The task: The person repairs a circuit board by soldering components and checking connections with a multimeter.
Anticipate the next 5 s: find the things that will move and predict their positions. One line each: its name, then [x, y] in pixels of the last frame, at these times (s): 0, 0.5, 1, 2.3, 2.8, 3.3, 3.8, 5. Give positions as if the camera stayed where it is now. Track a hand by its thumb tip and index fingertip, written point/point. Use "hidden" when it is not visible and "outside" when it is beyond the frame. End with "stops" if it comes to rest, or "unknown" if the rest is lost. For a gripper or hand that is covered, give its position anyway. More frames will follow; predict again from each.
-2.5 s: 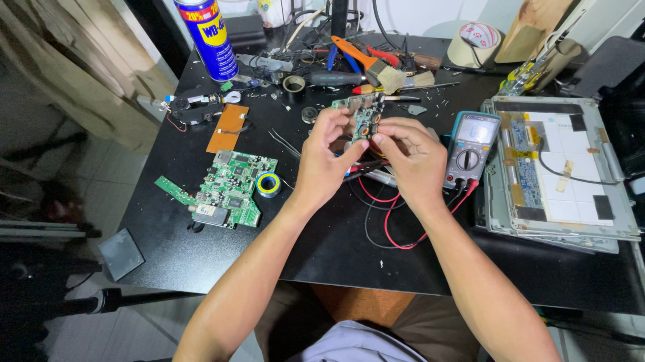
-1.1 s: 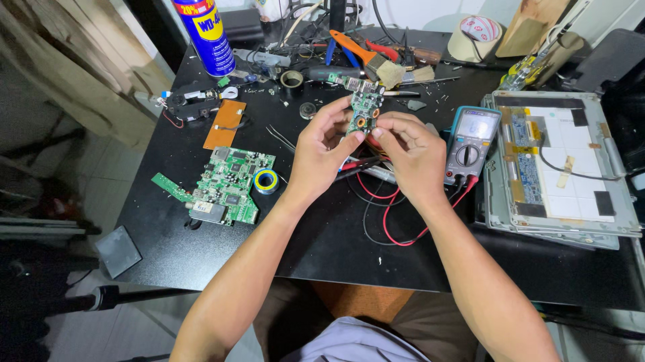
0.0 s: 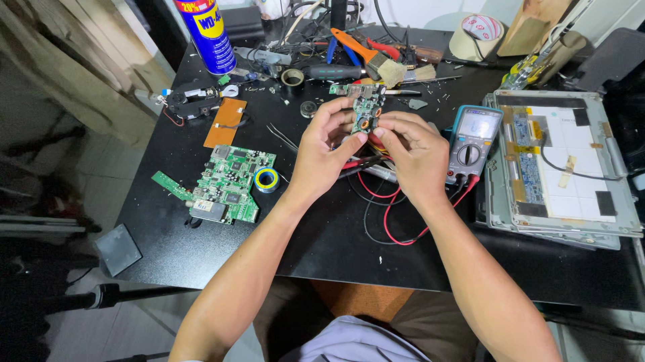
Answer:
small L-shaped green circuit board: [365, 108] [365, 109] [365, 111] [365, 99] [366, 102] [367, 101] [365, 99] [351, 110]
left hand: [364, 138]/[353, 101] [363, 138]/[354, 103] [366, 140]/[353, 107] [366, 134]/[358, 93] [365, 137]/[358, 95] [366, 135]/[359, 92] [366, 136]/[359, 93] [364, 130]/[363, 115]

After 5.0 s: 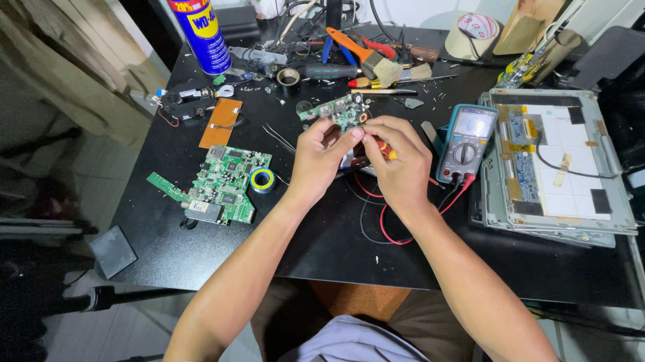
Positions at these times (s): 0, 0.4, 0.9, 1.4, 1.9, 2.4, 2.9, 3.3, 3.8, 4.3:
small L-shaped green circuit board: [346, 113] [346, 109] [353, 117] [358, 119] [362, 118] [367, 107] [375, 98] [376, 107] [382, 156] [394, 151]
red and black multimeter probes: [357, 164] [357, 164] [357, 164] [357, 164] [357, 164] [357, 164] [357, 164] [357, 164] [357, 164] [342, 169]
left hand: [358, 132]/[358, 117] [349, 130]/[352, 114] [346, 132]/[361, 115] [347, 132]/[359, 118] [332, 136]/[344, 126] [316, 148]/[334, 127] [305, 129]/[309, 116] [304, 135]/[313, 118] [359, 186]/[362, 133] [337, 168]/[340, 151]
right hand: [365, 137]/[369, 127] [364, 139]/[368, 127] [358, 143]/[365, 122] [357, 145]/[366, 129] [358, 145]/[374, 125] [362, 137]/[383, 122] [376, 130]/[389, 122] [371, 134]/[394, 115] [385, 181]/[390, 134] [393, 177]/[410, 137]

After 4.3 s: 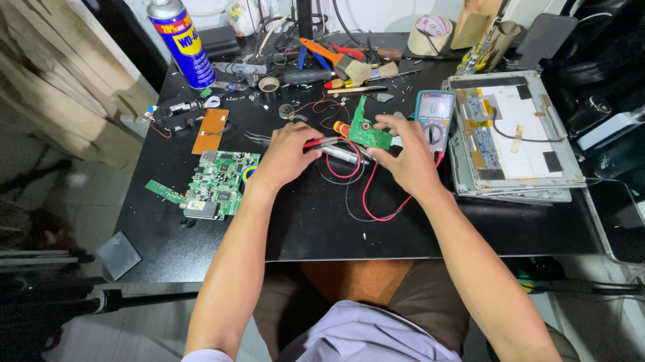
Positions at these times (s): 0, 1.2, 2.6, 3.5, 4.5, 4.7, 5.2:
small L-shaped green circuit board: [368, 132] [361, 150] hidden hidden [359, 153] stops
blue and silver desoldering pump: [333, 152] [314, 137] [243, 141] [223, 182] [317, 153] [325, 154] [321, 125]
soldering iron with white and black handle: hidden hidden hidden [377, 106] [479, 103] [483, 109] [444, 123]
blue and yellow solder spool: [249, 175] hidden hidden hidden [305, 172] [311, 173] [323, 136]
red and black multimeter probes: [321, 144] [357, 156] [357, 156] [357, 156] [357, 156] [357, 156] hidden
left hand: [319, 155]/[321, 139] [291, 137]/[302, 123] [215, 113]/[232, 101] [206, 166]/[222, 153] [306, 190]/[304, 161] [311, 186]/[313, 159] [327, 149]/[330, 126]
right hand: [370, 155]/[380, 117] [369, 170]/[366, 144] [412, 98]/[411, 94] [367, 92]/[374, 80] [485, 104]/[503, 101] [488, 111]/[507, 108] [445, 118]/[460, 111]

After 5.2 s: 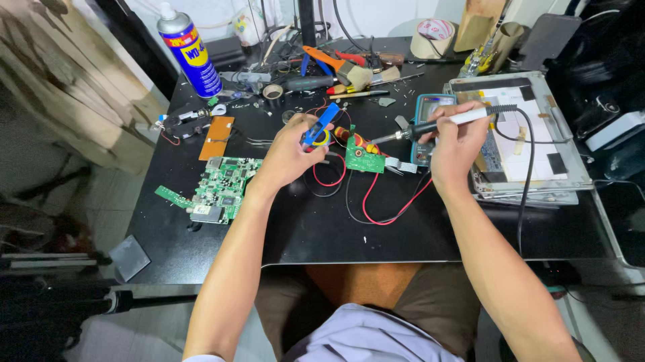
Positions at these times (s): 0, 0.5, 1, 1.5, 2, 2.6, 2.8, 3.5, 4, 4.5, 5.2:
blue and silver desoldering pump: [319, 128] [332, 144] [336, 151] [337, 157] [333, 143] [333, 130] [334, 131] [344, 142] stops
soldering iron with white and black handle: [443, 123] [440, 128] [428, 131] stops
left hand: [326, 152]/[327, 128] [335, 166]/[331, 136] [337, 171]/[333, 142] [332, 166]/[331, 148] [330, 153]/[327, 142] [335, 152]/[334, 137] [337, 152]/[331, 134] [342, 155]/[336, 137] stops
right hand: [443, 118]/[458, 110] [440, 120]/[456, 109] [436, 126]/[445, 112] stops

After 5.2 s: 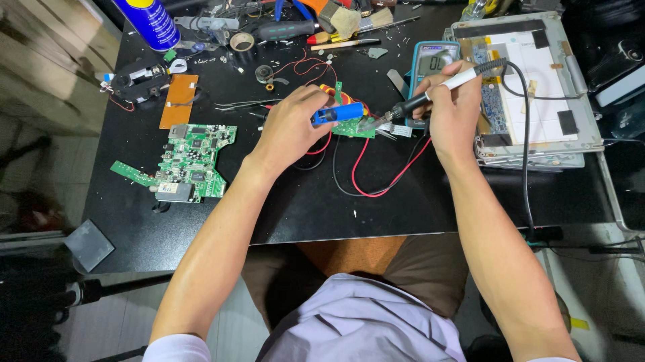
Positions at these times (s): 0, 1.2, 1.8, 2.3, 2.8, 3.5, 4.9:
blue and silver desoldering pump: [336, 115] [339, 118] [326, 107] [279, 88] [276, 112] [231, 70] [297, 102]
blue and yellow solder spool: hidden hidden hidden [279, 129] [267, 151] [270, 135] [270, 135]
left hand: [333, 127]/[328, 107] [335, 129]/[333, 110] [327, 120]/[317, 103] [296, 120]/[284, 98] [284, 149]/[280, 121] [257, 71]/[259, 83] [286, 94]/[271, 73]
right hand: [439, 88]/[450, 69] [436, 91]/[451, 70] [435, 95]/[450, 78] [437, 96]/[451, 82] [433, 97]/[447, 84] [438, 90]/[452, 79] [438, 86]/[449, 76]

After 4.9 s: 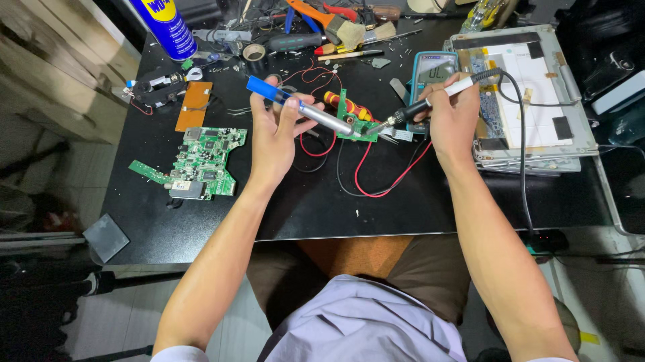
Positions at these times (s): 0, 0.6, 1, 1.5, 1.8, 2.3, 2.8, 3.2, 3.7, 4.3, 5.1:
small L-shaped green circuit board: [356, 128] [356, 128] [356, 128] [356, 128] [356, 128] [356, 128] [356, 128] [356, 128] [356, 128] [350, 122] [435, 3]
blue and silver desoldering pump: [300, 107] [308, 126] [329, 150] [335, 156] [338, 158] [339, 160] [331, 156] [261, 70] [251, 73] [278, 101] [336, 130]
soldering iron with white and black handle: [431, 100] [432, 101] [435, 101] [435, 100] [435, 100] [434, 99] [441, 95] [447, 80] [396, 93] [357, 102] outside
left hand: [290, 99]/[276, 79] [319, 131]/[301, 114] [344, 159]/[328, 141] [351, 162]/[336, 145] [354, 164]/[341, 148] [356, 170]/[345, 155] [347, 162]/[337, 145] [220, 56]/[267, 54] [228, 48]/[252, 65] [266, 71]/[285, 86] [344, 141]/[325, 138]
right hand: [436, 92]/[448, 82] [436, 92]/[449, 84] [439, 89]/[450, 84] [439, 89]/[451, 84] [438, 89]/[450, 83] [439, 93]/[451, 82] [446, 89]/[457, 80] [455, 74]/[454, 68] [382, 115]/[387, 96] [361, 147]/[351, 114] [481, 11]/outside

